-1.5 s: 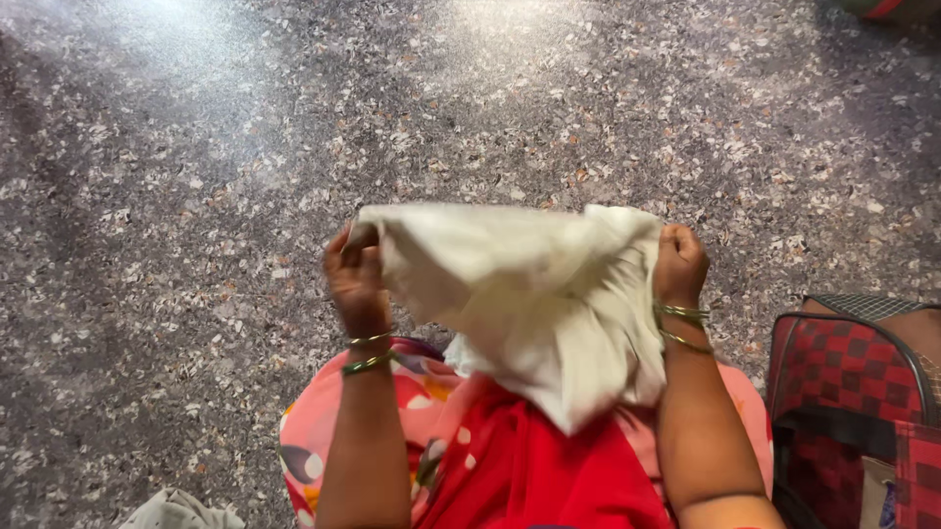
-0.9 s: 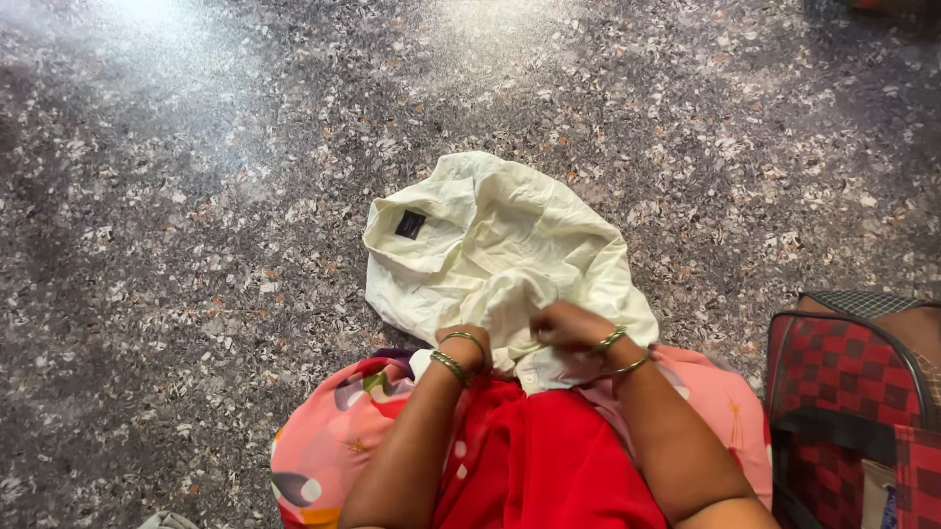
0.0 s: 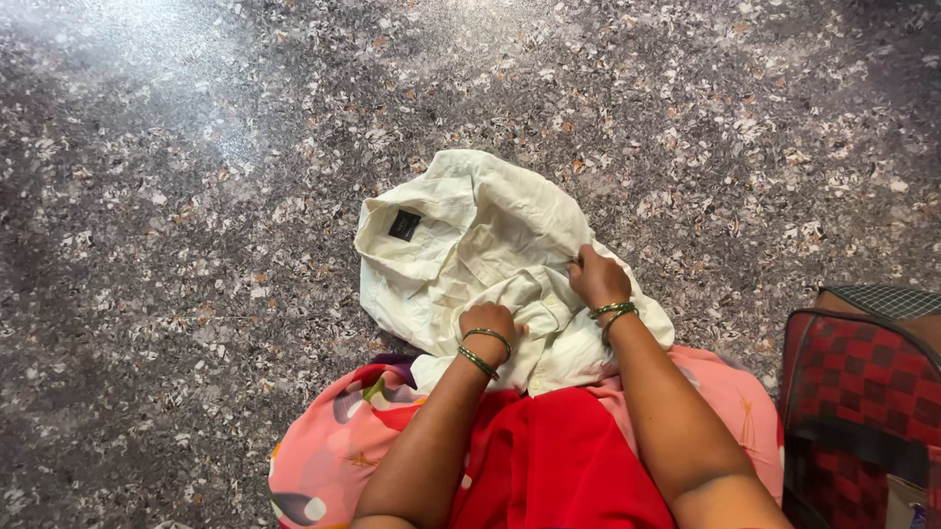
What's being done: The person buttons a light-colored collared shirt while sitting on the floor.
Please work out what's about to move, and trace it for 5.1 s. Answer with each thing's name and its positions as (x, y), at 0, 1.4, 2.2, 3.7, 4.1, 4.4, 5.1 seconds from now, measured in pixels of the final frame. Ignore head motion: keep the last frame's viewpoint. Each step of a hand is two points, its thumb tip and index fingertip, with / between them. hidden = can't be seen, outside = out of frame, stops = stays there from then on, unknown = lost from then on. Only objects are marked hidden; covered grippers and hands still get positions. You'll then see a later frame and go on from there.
cream collared shirt: (507, 267) (543, 235) stops
left hand: (524, 326)/(500, 326) (524, 274)/(523, 265) (524, 279)/(516, 281) (532, 285)/(530, 283) (531, 285)/(527, 284) stops
right hand: (566, 267)/(584, 255) (534, 280)/(532, 274) (543, 271)/(546, 265) (536, 284)/(537, 276) (539, 284)/(539, 277) (537, 288)/(541, 286) (539, 286)/(540, 276)

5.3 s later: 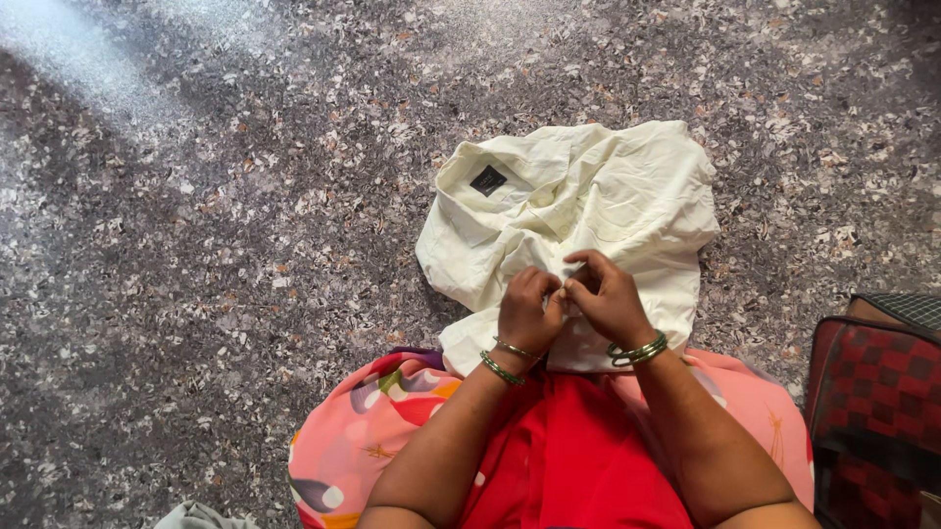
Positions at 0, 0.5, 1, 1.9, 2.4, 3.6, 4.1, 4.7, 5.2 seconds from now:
left hand: (559, 291)/(554, 290) (573, 294)/(559, 284) (567, 287)/(560, 275) (557, 283)/(556, 283) (557, 292)/(555, 285) (545, 290)/(530, 304) (543, 279)/(547, 282) (547, 296)/(544, 288) (554, 297)/(551, 291)
right hand: (572, 284)/(566, 264) (580, 276)/(563, 258) (581, 277)/(569, 255) (592, 271)/(576, 256) (573, 285)/(558, 269) (634, 255)/(634, 252) (556, 303)/(561, 296) (555, 317)/(552, 309) (562, 299)/(568, 293)

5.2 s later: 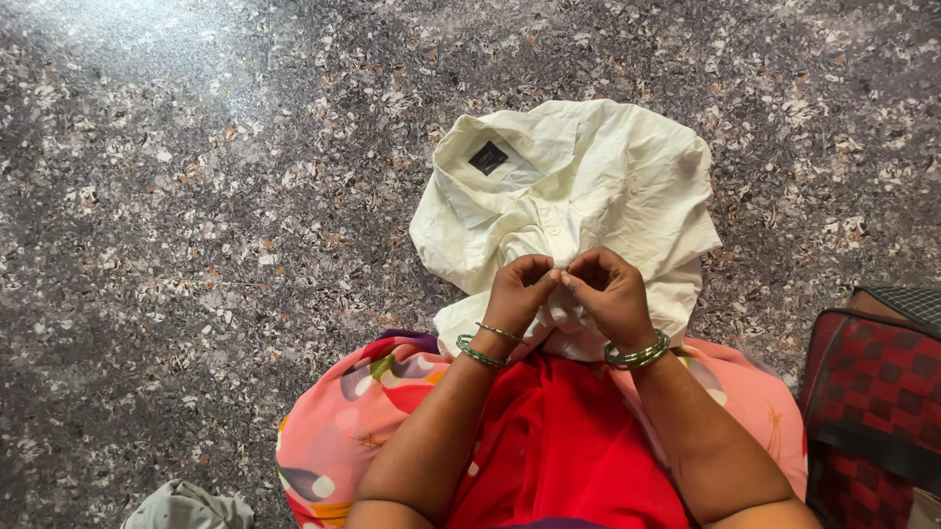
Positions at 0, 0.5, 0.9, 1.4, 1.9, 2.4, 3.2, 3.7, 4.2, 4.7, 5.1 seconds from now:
left hand: (556, 274)/(554, 267) (556, 280)/(547, 279) (553, 275)/(546, 278) (557, 274)/(547, 273) (555, 272)/(548, 273) (557, 276)/(547, 278) (541, 273)/(530, 261) (550, 277)/(544, 268) (560, 281)/(555, 276) stops
right hand: (565, 278)/(572, 272) (559, 278)/(577, 280) (565, 280)/(578, 284) (564, 275)/(578, 278) (570, 274)/(578, 258) (564, 281)/(567, 255) (547, 327)/(554, 321) (564, 281)/(563, 272) (567, 282)/(568, 273) (560, 276)/(577, 272) (565, 278)/(570, 254)

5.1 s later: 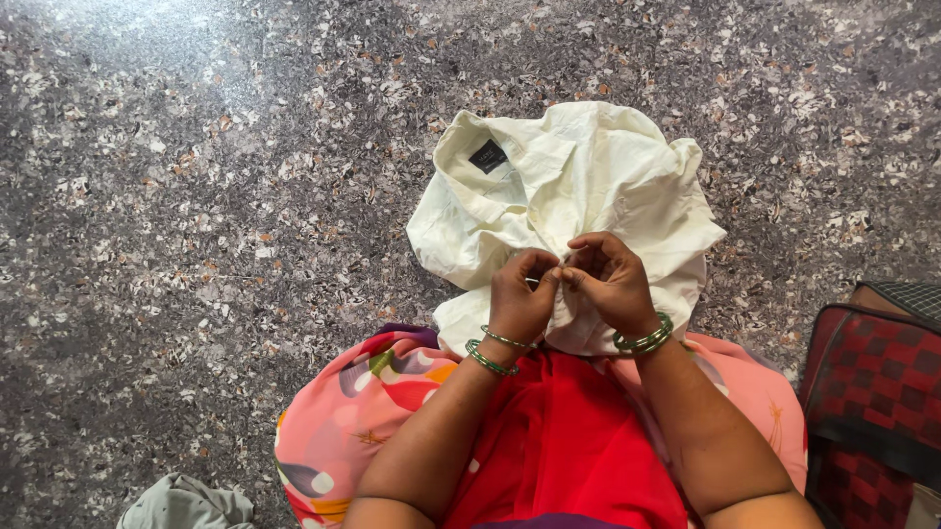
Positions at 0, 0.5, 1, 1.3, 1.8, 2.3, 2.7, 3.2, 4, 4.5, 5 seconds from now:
cream collared shirt: (569, 220) (570, 222) (570, 223) (571, 221) (572, 224) (574, 226) (573, 236) stops
left hand: (557, 269)/(555, 264) (564, 273)/(567, 259) (554, 268)/(559, 261) (558, 270)/(558, 262) (561, 276)/(560, 268) (530, 248)/(521, 254) (536, 264)/(533, 264) (556, 275)/(547, 274) (560, 283)/(554, 284) (562, 277)/(554, 275) (563, 279)/(558, 264)
right hand: (567, 272)/(573, 247) (567, 272)/(568, 246) (568, 268)/(567, 259) (569, 267)/(569, 260) (571, 277)/(569, 268) (582, 284)/(582, 277) (552, 334)/(545, 328) (564, 277)/(566, 270) (561, 279)/(575, 274) (565, 275)/(569, 268) (566, 279)/(564, 261)

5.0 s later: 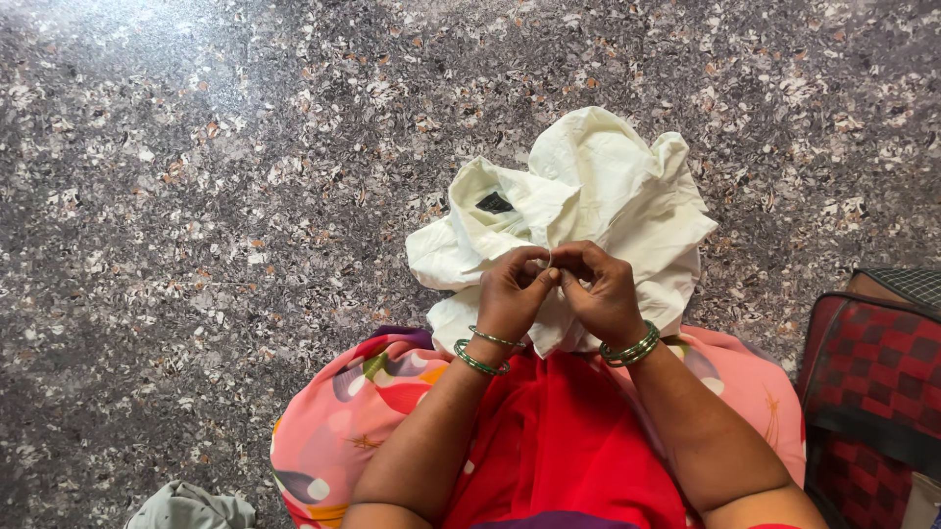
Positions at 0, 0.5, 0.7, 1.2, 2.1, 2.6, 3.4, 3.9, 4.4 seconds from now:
left hand: (554, 273)/(549, 258) (532, 254)/(516, 260) (470, 230)/(459, 241) (496, 302)/(491, 279) (495, 280)/(491, 272) (523, 274)/(517, 270) (556, 280)/(551, 279) stops
right hand: (558, 273)/(556, 255) (577, 258)/(576, 236) (627, 228)/(636, 191) (628, 259)/(616, 250) (584, 285)/(588, 268) (590, 275)/(609, 273) (565, 298)/(567, 290) (561, 275)/(564, 270) (559, 271)/(572, 268)

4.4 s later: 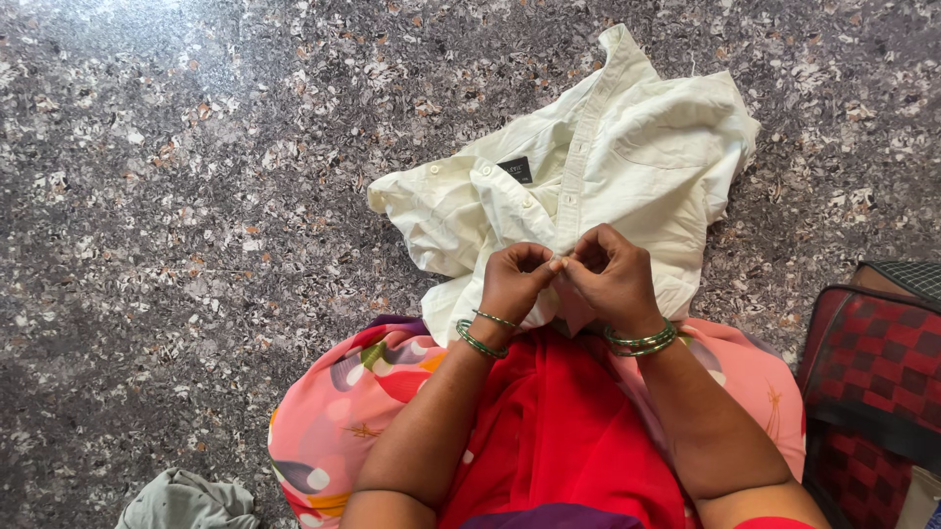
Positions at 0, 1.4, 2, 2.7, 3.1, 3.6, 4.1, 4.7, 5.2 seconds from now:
left hand: (560, 262)/(556, 263) (561, 262)/(558, 263) (506, 235)/(494, 228) (562, 266)/(561, 265) (555, 261)/(557, 258) (562, 266)/(558, 262) (566, 267)/(562, 265) (566, 261)/(568, 244) (497, 256)/(499, 239)
right hand: (565, 259)/(578, 256) (572, 255)/(572, 245) (618, 222)/(619, 217) (609, 240)/(616, 221) (568, 262)/(572, 253) (572, 259)/(584, 246) (567, 269)/(565, 233) (594, 251)/(603, 242) (844, 199)/(845, 199)

